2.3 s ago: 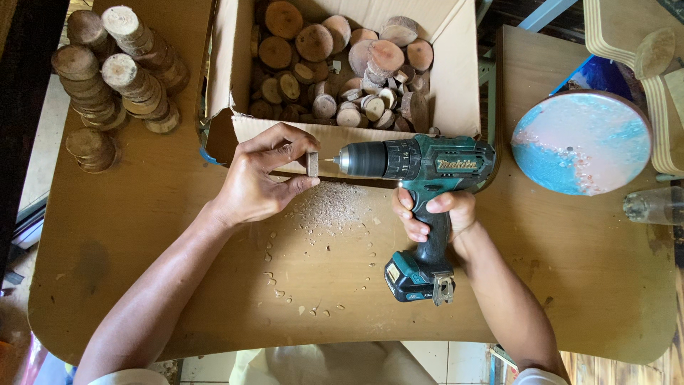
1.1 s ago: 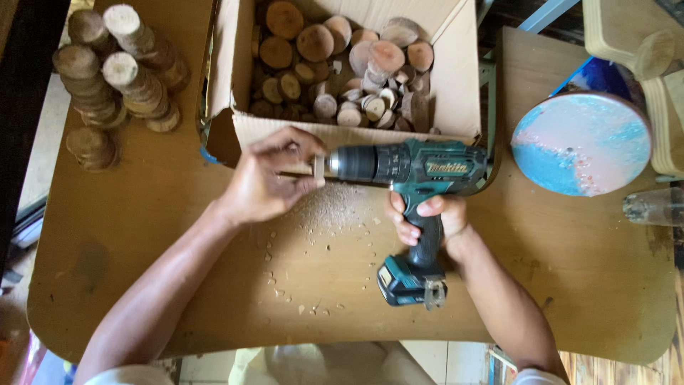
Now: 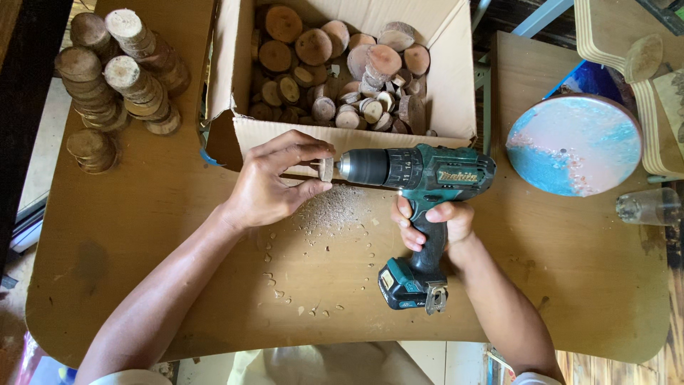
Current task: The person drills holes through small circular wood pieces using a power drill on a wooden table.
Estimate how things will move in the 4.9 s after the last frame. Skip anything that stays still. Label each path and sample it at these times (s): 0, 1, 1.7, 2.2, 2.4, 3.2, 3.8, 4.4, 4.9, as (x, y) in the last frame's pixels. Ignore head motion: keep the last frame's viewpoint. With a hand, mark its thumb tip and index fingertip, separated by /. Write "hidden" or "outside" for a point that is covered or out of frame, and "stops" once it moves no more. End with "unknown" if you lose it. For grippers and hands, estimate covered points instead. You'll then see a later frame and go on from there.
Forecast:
teal Makita cordless drill: (427, 192) (443, 186) (419, 199) (408, 201) (405, 201) (406, 209) stops
pale round wood slice: (326, 169) (287, 135) (280, 131) (285, 134) (272, 132) (65, 144) (82, 140) stops
brown round wood slice: (302, 76) (302, 76) (302, 76) (302, 76) (302, 76) (302, 76) (302, 76) (302, 76) (310, 60)
left hand: (331, 185)/(332, 157) (284, 145)/(289, 114) (260, 125)/(280, 110) (265, 127)/(284, 111) (262, 130)/(271, 107) (82, 153)/(43, 127) (110, 150)/(49, 117) (280, 77)/(279, 38) (307, 88)/(307, 66)
right hand: (434, 219)/(408, 213) (451, 210)/(423, 202) (428, 221)/(392, 217) (418, 221)/(379, 218) (414, 222)/(377, 217) (416, 224)/(384, 223) stops

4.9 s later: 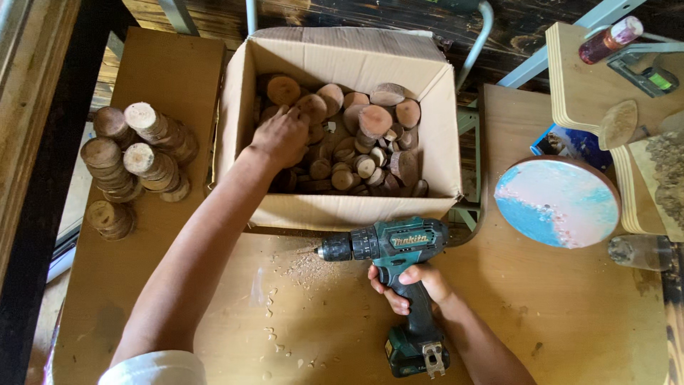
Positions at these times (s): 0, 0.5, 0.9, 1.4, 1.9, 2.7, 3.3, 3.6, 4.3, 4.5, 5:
teal Makita cordless drill: (398, 263) (396, 266) (397, 264) (401, 262) (423, 259) (422, 266) (429, 270) (429, 271) (432, 276) stops
brown round wood slice: (304, 128) (310, 115) (316, 177) (301, 221) (309, 213) (315, 223) (308, 225) (307, 228) (303, 223) (308, 228) (309, 227)
left hand: (303, 144)/(303, 125) (320, 133)/(311, 130) (321, 178)/(311, 172) (303, 227)/(293, 209) (308, 226)/(310, 198) (303, 237)/(316, 201) (298, 239)/(313, 207) (297, 236)/(314, 202) stops
right hand: (404, 281)/(373, 278) (404, 281)/(372, 279) (408, 282)/(374, 276) (410, 281)/(377, 273) (428, 281)/(393, 259) (428, 285)/(394, 273) (423, 299)/(398, 282) (424, 298)/(398, 283) (425, 303)/(399, 287) stops

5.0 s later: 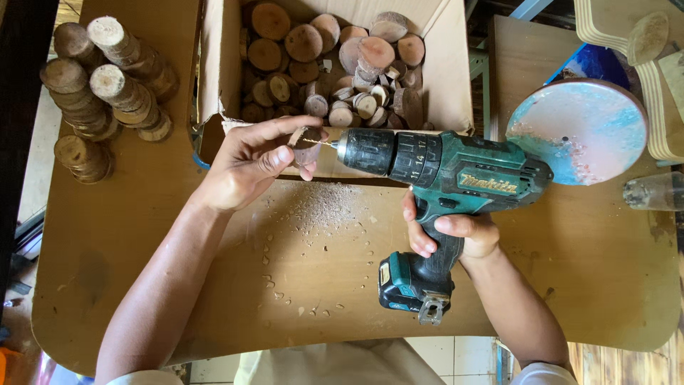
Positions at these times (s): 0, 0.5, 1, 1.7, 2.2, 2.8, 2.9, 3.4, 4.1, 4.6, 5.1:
left hand: (290, 149)/(313, 123) (288, 152)/(314, 126) (292, 153)/(317, 131) (287, 153)/(313, 130) (292, 162)/(308, 129) (308, 164)/(307, 121) (309, 165)/(308, 122) (309, 162)/(309, 125) (310, 165)/(310, 126) (313, 167)/(311, 129) (315, 169)/(313, 134)
right hand: (439, 230)/(410, 214) (439, 230)/(409, 216) (438, 231)/(408, 217) (439, 232)/(412, 217) (438, 233)/(411, 214) (443, 228)/(406, 211) (444, 225)/(407, 210) (442, 221)/(410, 206) stops

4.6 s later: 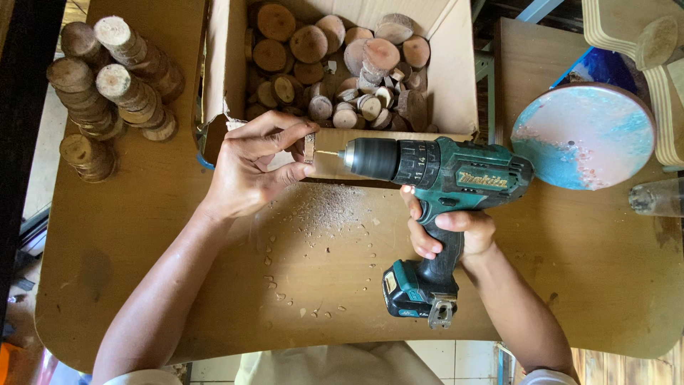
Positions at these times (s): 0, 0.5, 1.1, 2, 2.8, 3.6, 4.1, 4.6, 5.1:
teal Makita cordless drill: (444, 200) (443, 202) (442, 201) (433, 199) (436, 199) (437, 201) (435, 201) (441, 199) (425, 217)
brown round wood slice: (309, 149) (311, 152) (315, 153) (322, 154) (315, 146) (310, 143) (312, 143) (284, 120) (257, 122)
left hand: (317, 170)/(315, 132) (318, 172)/(317, 137) (319, 172)/(320, 138) (326, 174)/(324, 137) (318, 165)/(317, 130) (313, 160)/(316, 123) (315, 160)/(318, 124) (295, 139)/(301, 117) (227, 117)/(271, 92)
right hand: (442, 219)/(413, 209) (444, 224)/(414, 211) (444, 223)/(415, 210) (436, 219)/(406, 209) (438, 220)/(408, 210) (435, 223)/(408, 211) (433, 222)/(407, 210) (439, 219)/(409, 207) (425, 239)/(393, 230)

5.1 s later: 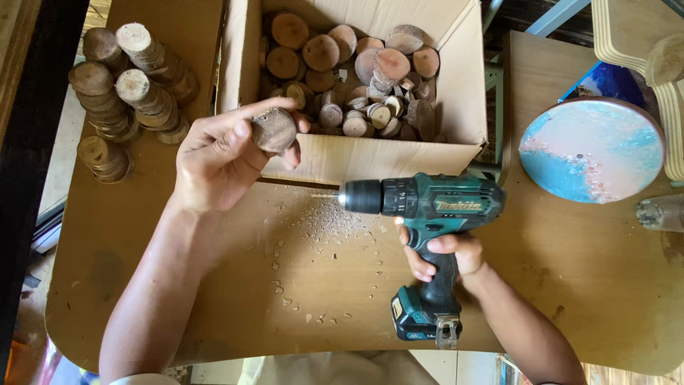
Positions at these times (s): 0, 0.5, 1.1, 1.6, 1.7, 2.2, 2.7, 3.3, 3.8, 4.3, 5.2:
teal Makita cordless drill: (434, 226) (417, 224) (413, 228) (408, 227) (409, 229) (409, 229) (414, 229) (413, 232) (413, 234) (412, 231) (413, 228)
brown round wood slice: (275, 129) (281, 127) (192, 82) (65, 139) (74, 145) (87, 149) stops
pale wood slice with bark rim: (295, 96) (295, 96) (295, 96) (295, 96) (295, 96) (295, 96) (295, 96) (295, 96) (302, 84) (309, 71) (311, 150)
left hand: (247, 124)/(290, 101) (255, 121)/(288, 108) (161, 81)/(187, 58) (90, 152)/(46, 115) (100, 156)/(53, 125) (111, 157)/(62, 126) (115, 148)/(40, 120) (292, 89)/(286, 66) (285, 93)/(296, 87) (320, 75)/(306, 73) (310, 164)/(309, 126)
right hand: (434, 248)/(402, 238) (422, 239)/(390, 237) (421, 245)/(386, 237) (417, 244)/(387, 238) (418, 245)/(387, 238) (418, 246)/(387, 239) (420, 245)/(387, 239) (423, 248)/(387, 238) (422, 247)/(385, 239) (422, 247)/(386, 238) (419, 239)/(390, 241)

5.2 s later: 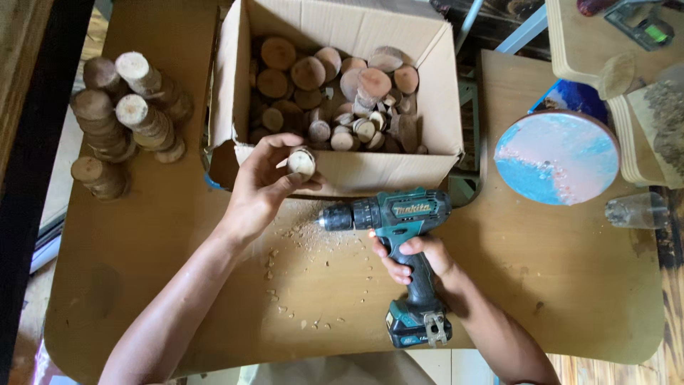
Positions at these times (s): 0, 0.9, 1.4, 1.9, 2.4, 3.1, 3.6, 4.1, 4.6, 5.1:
teal Makita cordless drill: (399, 233) (421, 225) (426, 228) (433, 236) stops
pale wood slice with bark rim: (301, 164) (302, 159) (309, 162) (313, 166) (313, 169) (308, 177) stops
left hand: (301, 177)/(299, 142) (298, 170)/(300, 140) (292, 167)/(306, 140) (298, 170)/(315, 141) (303, 175)/(314, 146) (304, 192)/(311, 157) (302, 189)/(313, 156) (304, 188)/(315, 158) (300, 185)/(311, 156) (303, 189)/(308, 157)
right hand: (405, 243)/(378, 246) (411, 250)/(387, 235) (417, 250)/(388, 228) (423, 260)/(396, 232) (424, 259)/(397, 234) (429, 265)/(401, 242) stops

